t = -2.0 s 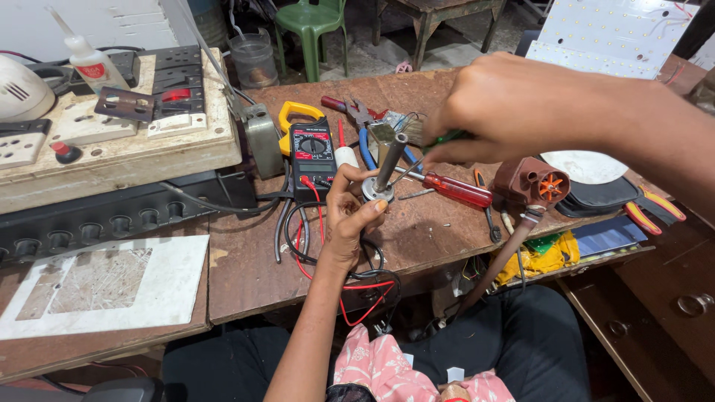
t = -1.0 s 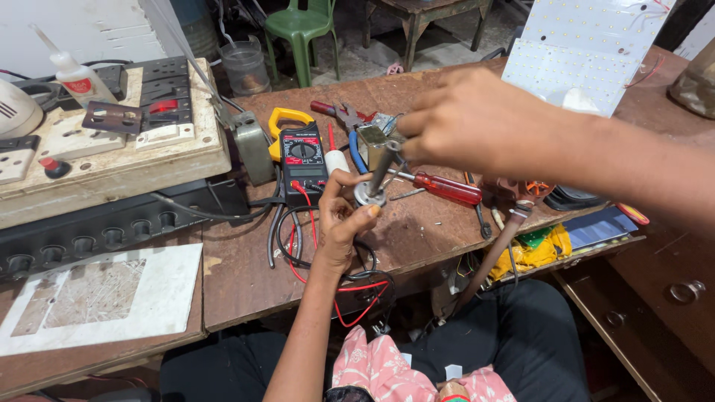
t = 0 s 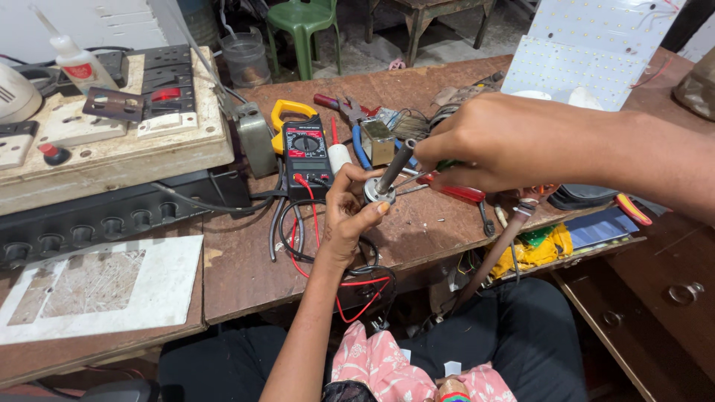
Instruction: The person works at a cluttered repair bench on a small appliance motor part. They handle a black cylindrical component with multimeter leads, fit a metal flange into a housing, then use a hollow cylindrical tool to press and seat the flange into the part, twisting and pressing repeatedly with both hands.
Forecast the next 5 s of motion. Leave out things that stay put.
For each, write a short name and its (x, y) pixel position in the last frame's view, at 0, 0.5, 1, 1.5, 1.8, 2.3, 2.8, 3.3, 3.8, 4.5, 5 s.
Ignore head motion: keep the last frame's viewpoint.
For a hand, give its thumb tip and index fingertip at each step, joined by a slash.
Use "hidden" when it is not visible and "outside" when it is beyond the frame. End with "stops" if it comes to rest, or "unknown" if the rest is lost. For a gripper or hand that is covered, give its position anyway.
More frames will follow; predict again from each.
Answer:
green-handled screwdriver: (439, 168) (435, 164) (413, 172) (419, 170) (439, 171) (426, 164) hidden hidden hidden hidden hidden
left hand: (381, 204)/(375, 176) (381, 201)/(374, 175) (377, 199)/(368, 176) (385, 203)/(377, 176) (389, 207)/(382, 179) (384, 198)/(375, 176) (387, 195)/(379, 172) (387, 187)/(380, 167) (386, 191)/(385, 168) (374, 191)/(374, 172) (385, 193)/(383, 173)
right hand: (447, 189)/(430, 165) (434, 183)/(428, 164) (433, 175)/(423, 164) (450, 171)/(440, 158) (461, 179)/(447, 162) (446, 165)/(430, 152) (460, 160)/(432, 150) (434, 173)/(428, 165) (450, 184)/(435, 179) (441, 185)/(422, 173) (436, 186)/(442, 180)

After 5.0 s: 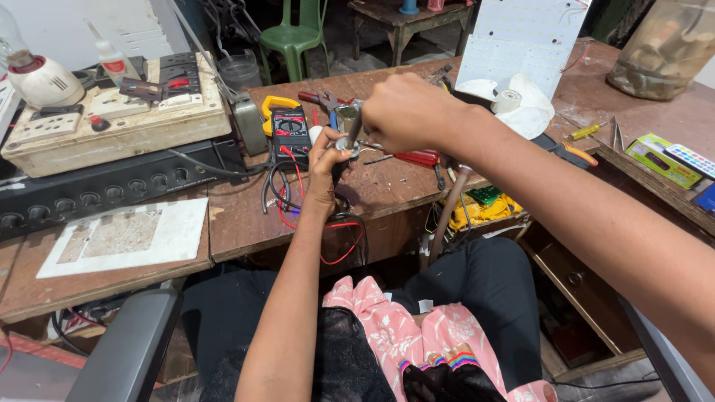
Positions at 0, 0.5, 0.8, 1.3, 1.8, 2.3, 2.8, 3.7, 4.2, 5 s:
soldering iron body with metal tube, flange and black handle: (346, 145) (330, 145) (335, 144) (334, 140) (338, 140) (331, 140) (314, 140) (334, 144) (325, 143) (323, 146)
green-handled screwdriver: hidden hidden (371, 102) (344, 81) (349, 71) (342, 68) (342, 77) (338, 74) (333, 81) (331, 75)
left hand: (347, 141)/(345, 129) (339, 143)/(329, 120) (341, 144)/(334, 121) (334, 145)/(330, 131) (334, 149)/(339, 133) (334, 146)/(342, 134) (319, 144)/(325, 128) (338, 154)/(342, 133) (330, 154)/(337, 136) (327, 158)/(334, 137)
right hand: (383, 133)/(388, 130) (373, 128)/(348, 113) (368, 127)/(352, 109) (333, 94)/(332, 51) (341, 81)/(341, 61) (327, 80)/(330, 48) (337, 72)/(338, 63) (326, 75)/(345, 65) (329, 99)/(324, 63) (320, 93)/(325, 53)

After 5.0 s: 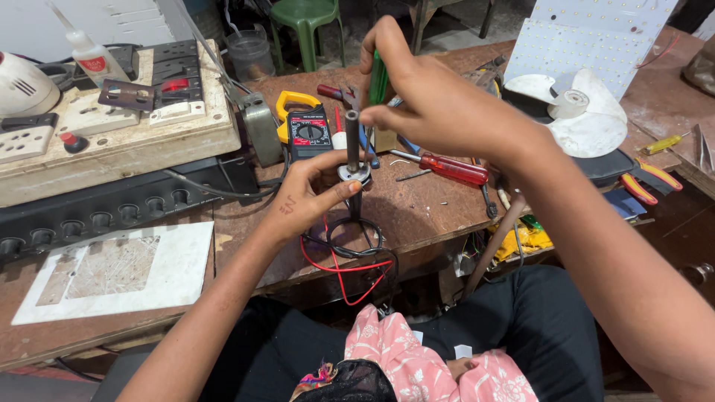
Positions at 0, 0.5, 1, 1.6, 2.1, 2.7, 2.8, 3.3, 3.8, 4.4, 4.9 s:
soldering iron body with metal tube, flange and black handle: (354, 171) (362, 174) (364, 178) (362, 171) (355, 167) (351, 165) (350, 165) (366, 186) (356, 169) (355, 169) (370, 183)
green-handled screwdriver: (377, 92) (373, 91) (380, 90) (386, 98) (386, 90) (376, 96) (380, 94) (417, 109) (413, 110) (399, 102) (396, 105)
left hand: (360, 187)/(368, 158) (368, 187)/(373, 163) (377, 190)/(370, 165) (374, 185)/(370, 158) (368, 180)/(364, 157) (365, 177)/(363, 156) (364, 178)/(362, 155) (378, 201)/(373, 170) (367, 182)/(368, 158) (368, 181)/(369, 160) (377, 196)/(372, 166)
right hand: (360, 115)/(370, 61) (362, 111)/(370, 69) (354, 111)/(400, 84) (383, 98)/(369, 66) (367, 106)/(386, 71) (380, 79)/(362, 57) (385, 81)/(375, 53) (412, 96)/(427, 83) (422, 93)/(429, 73) (406, 103)/(400, 79) (391, 116)/(403, 86)

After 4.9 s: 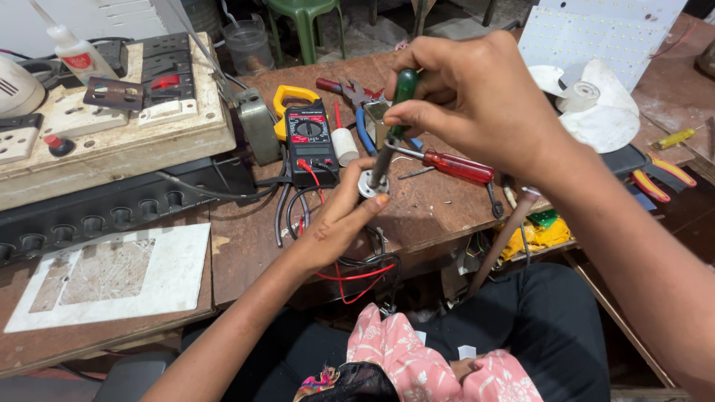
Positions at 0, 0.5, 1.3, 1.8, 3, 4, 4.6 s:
soldering iron body with metal tube, flange and black handle: (373, 183) (356, 172) (361, 177) (369, 185) (383, 197) stops
green-handled screwdriver: (401, 103) (425, 109) (465, 194) (466, 195) (438, 204) (429, 214) (428, 208)
left hand: (381, 198)/(375, 165) (373, 185)/(365, 156) (378, 190)/(358, 157) (384, 206)/(374, 170) (389, 219)/(386, 182) (385, 206)/(392, 187) (381, 215)/(380, 159)
right hand: (395, 114)/(408, 82) (421, 82)/(449, 84) (460, 205)/(456, 195) (451, 205)/(453, 194) (414, 202)/(421, 200) (405, 213)/(408, 208) (403, 205)/(401, 194)

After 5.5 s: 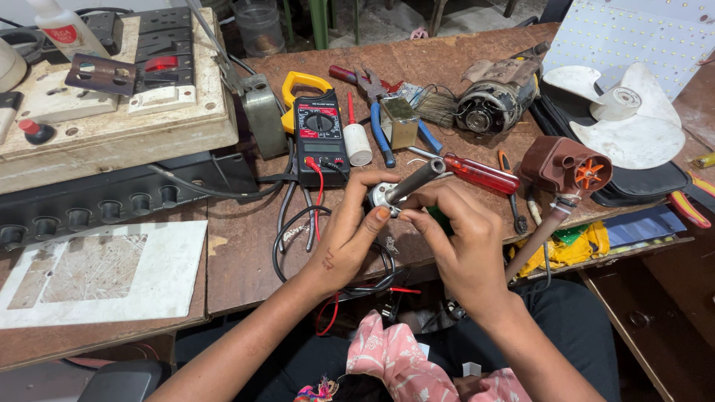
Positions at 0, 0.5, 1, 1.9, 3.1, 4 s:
soldering iron body with metal tube, flange and black handle: (388, 198) (393, 203) (387, 196) (367, 171) (364, 169) (363, 161)
green-handled screwdriver: (440, 219) (443, 223) (441, 223) (408, 170) (417, 181) (420, 165)
left hand: (388, 208)/(392, 179) (393, 218)/(395, 185) (392, 214)/(389, 179) (374, 195)/(365, 160) (373, 192)/(357, 161) (367, 182)/(352, 154)
right hand: (408, 213)/(420, 204) (411, 221)/(416, 203) (405, 208)/(412, 200) (364, 175)/(385, 170) (374, 176)/(384, 161) (375, 168)/(386, 157)

